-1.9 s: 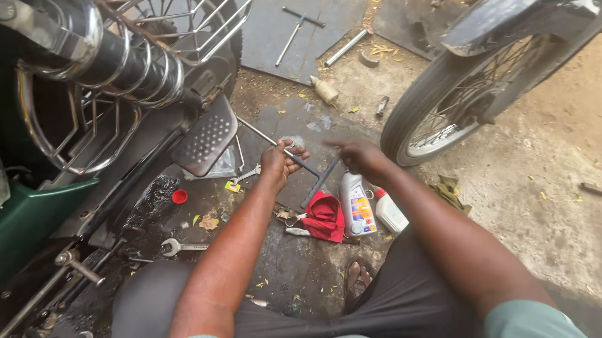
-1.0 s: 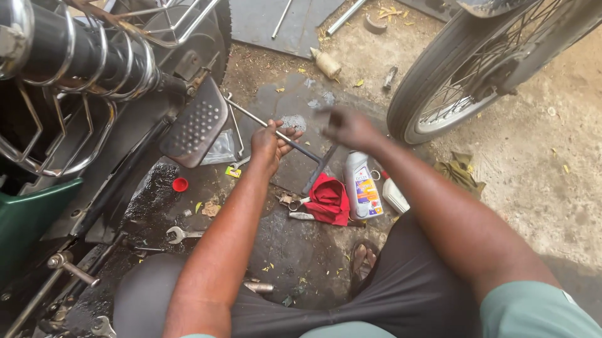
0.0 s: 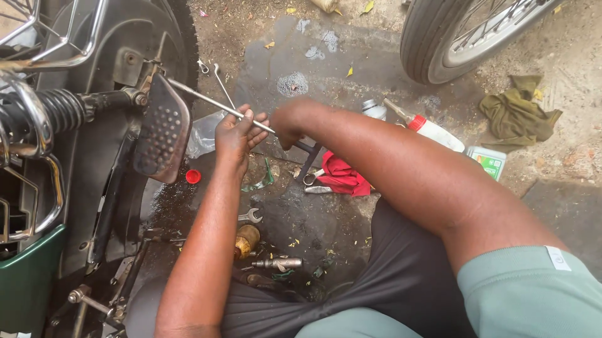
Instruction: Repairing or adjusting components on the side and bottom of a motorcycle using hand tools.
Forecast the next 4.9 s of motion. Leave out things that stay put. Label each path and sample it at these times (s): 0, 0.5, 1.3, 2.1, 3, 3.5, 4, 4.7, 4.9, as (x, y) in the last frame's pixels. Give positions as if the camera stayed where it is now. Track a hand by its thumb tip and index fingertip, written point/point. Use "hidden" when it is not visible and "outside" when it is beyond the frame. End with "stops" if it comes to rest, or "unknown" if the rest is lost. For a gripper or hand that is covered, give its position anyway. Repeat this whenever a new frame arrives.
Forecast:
T-handle socket wrench with blue grip: (250, 121) (248, 120) (246, 117) (271, 109) (264, 113) (268, 124) (267, 130) (298, 181) (295, 187)
left hand: (247, 112)/(248, 107) (244, 114)/(241, 107) (238, 111)/(237, 101) (270, 106)/(276, 104) (255, 107)/(276, 105) (254, 112)/(274, 110) (268, 128)/(280, 127) (311, 194)/(312, 198) (307, 200)/(308, 202)
right hand: (291, 148)/(295, 138) (289, 150)/(295, 140) (290, 148)/(296, 148) (308, 139)/(322, 135) (343, 137)/(335, 125) (339, 135)/(328, 131) (320, 96)/(324, 79) (271, 102)/(281, 107) (264, 109)/(276, 111)

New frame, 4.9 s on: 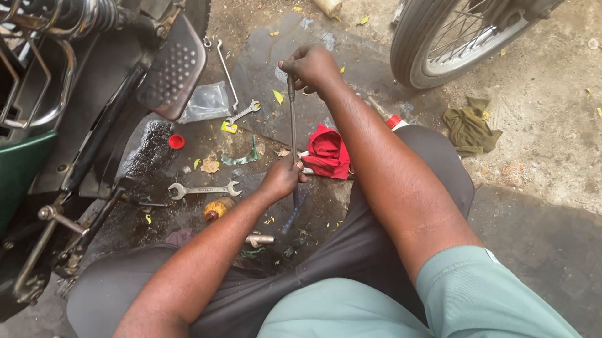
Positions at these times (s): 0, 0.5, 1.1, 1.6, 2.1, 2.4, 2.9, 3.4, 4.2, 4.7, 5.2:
T-handle socket wrench with blue grip: (293, 146) (270, 156) (190, 178) (165, 185) (194, 188) (212, 199) (177, 212) (169, 211) (180, 204) stops
left hand: (301, 162)/(300, 166) (273, 175)/(270, 179) (203, 187)/(209, 193) (183, 189)/(192, 188) (154, 182)/(156, 186) (120, 184)/(89, 196) (105, 186)/(109, 183) (118, 189)/(110, 178) (112, 189)/(111, 186) (93, 179)/(107, 180) (116, 172)/(114, 170)
right hand: (281, 64)/(290, 70) (287, 43)/(292, 58) (285, 155)/(282, 150) (205, 180)/(214, 177) (233, 218)/(230, 210) (234, 215)/(232, 199) (219, 213)/(211, 207) (218, 232)/(213, 215) (225, 224)/(219, 207) (230, 222)/(222, 207) (231, 220)/(222, 207)

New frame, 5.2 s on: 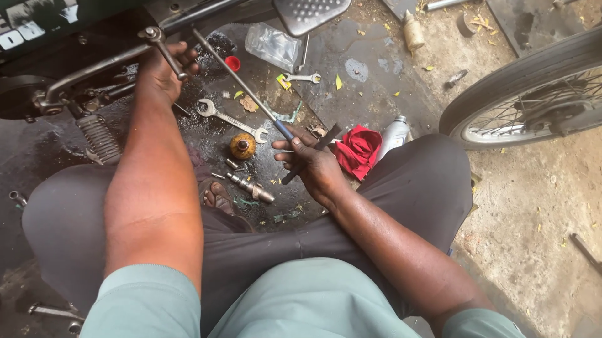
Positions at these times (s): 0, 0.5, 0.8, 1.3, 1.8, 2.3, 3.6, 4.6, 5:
T-handle socket wrench with blue grip: (254, 99) (252, 100) (248, 102) (232, 112) (233, 113) (232, 112) stops
right hand: (296, 138)/(284, 127) (293, 138)/(280, 127) (289, 143)/(276, 135) (273, 174)/(268, 147) (266, 168)/(251, 160) (252, 158)/(247, 160) (247, 145)/(245, 150) (254, 156)/(256, 154) (252, 152)/(249, 150)

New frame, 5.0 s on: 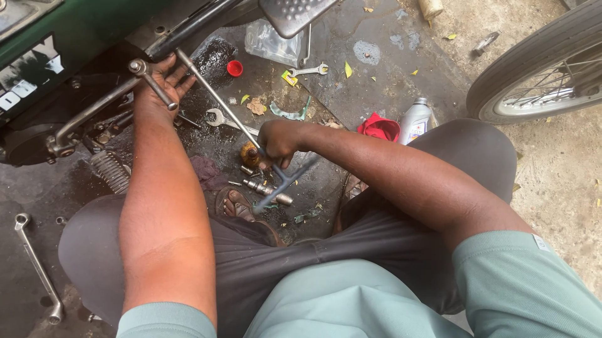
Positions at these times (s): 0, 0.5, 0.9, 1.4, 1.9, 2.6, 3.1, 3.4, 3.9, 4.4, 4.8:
T-handle socket wrench with blue grip: (236, 120) (239, 118) (238, 116) (251, 110) (295, 116) (283, 101) stops
left hand: (174, 55)/(168, 56) (173, 55)/(167, 54) (173, 54)/(168, 53) (174, 56)/(170, 55) (172, 60)/(167, 59) (173, 73)/(175, 63) (172, 77)/(166, 76) (170, 78)/(156, 84) (177, 80)/(166, 82) (175, 79)/(169, 51) (178, 83)/(173, 56)
right hand: (260, 163)/(258, 159) (261, 163)/(266, 160) (258, 163)/(269, 159) (279, 149)/(278, 143) (307, 138)/(310, 139) (183, 49)/(186, 49) (208, 62)/(202, 56) (219, 71)/(213, 65) (215, 46)/(199, 53) (203, 43)/(182, 49) (205, 44)/(178, 50)

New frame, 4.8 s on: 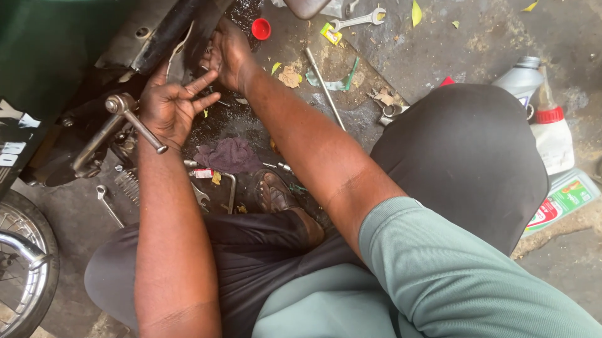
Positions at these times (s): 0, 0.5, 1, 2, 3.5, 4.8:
black metal chain cover: (155, 17) (155, 17) (155, 17) (155, 17) outside outside
left hand: (189, 92)/(182, 49) (180, 54)/(179, 52) (183, 50)/(173, 36) (236, 22)/outside outside outside
right hand: (222, 16)/(191, 28) (251, 39)/(249, 42) (326, 55)/(349, 43) outside outside outside

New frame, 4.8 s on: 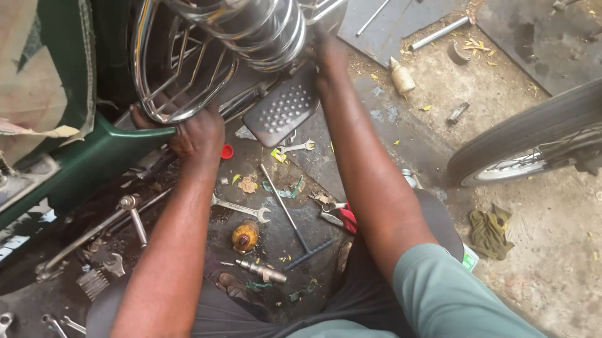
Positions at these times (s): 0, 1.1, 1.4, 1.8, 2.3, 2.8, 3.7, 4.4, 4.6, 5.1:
black metal chain cover: (240, 84) (233, 93) (228, 92) (222, 89) (215, 90) (218, 88) (216, 86) (214, 85) (212, 83) (209, 82)
left hand: (214, 91)/(163, 79) (224, 113)/(191, 93) (237, 129)/(189, 123) (153, 153)/(142, 158) (149, 145)/(147, 139) (152, 142)/(149, 136) (161, 141)/(147, 135) (163, 142)/(151, 138) (162, 140)/(150, 141) (163, 138)/(149, 135)
right hand: (318, 21)/(310, 31) (322, 24)/(313, 26) (330, 14)/(317, 15) (327, 12)/(314, 21) (320, 14)/(312, 11) (302, 27)/(307, 23) (332, 19)/(321, 17) (324, 31)/(326, 29) (311, 28)/(308, 33) (300, 18)/(295, 22)

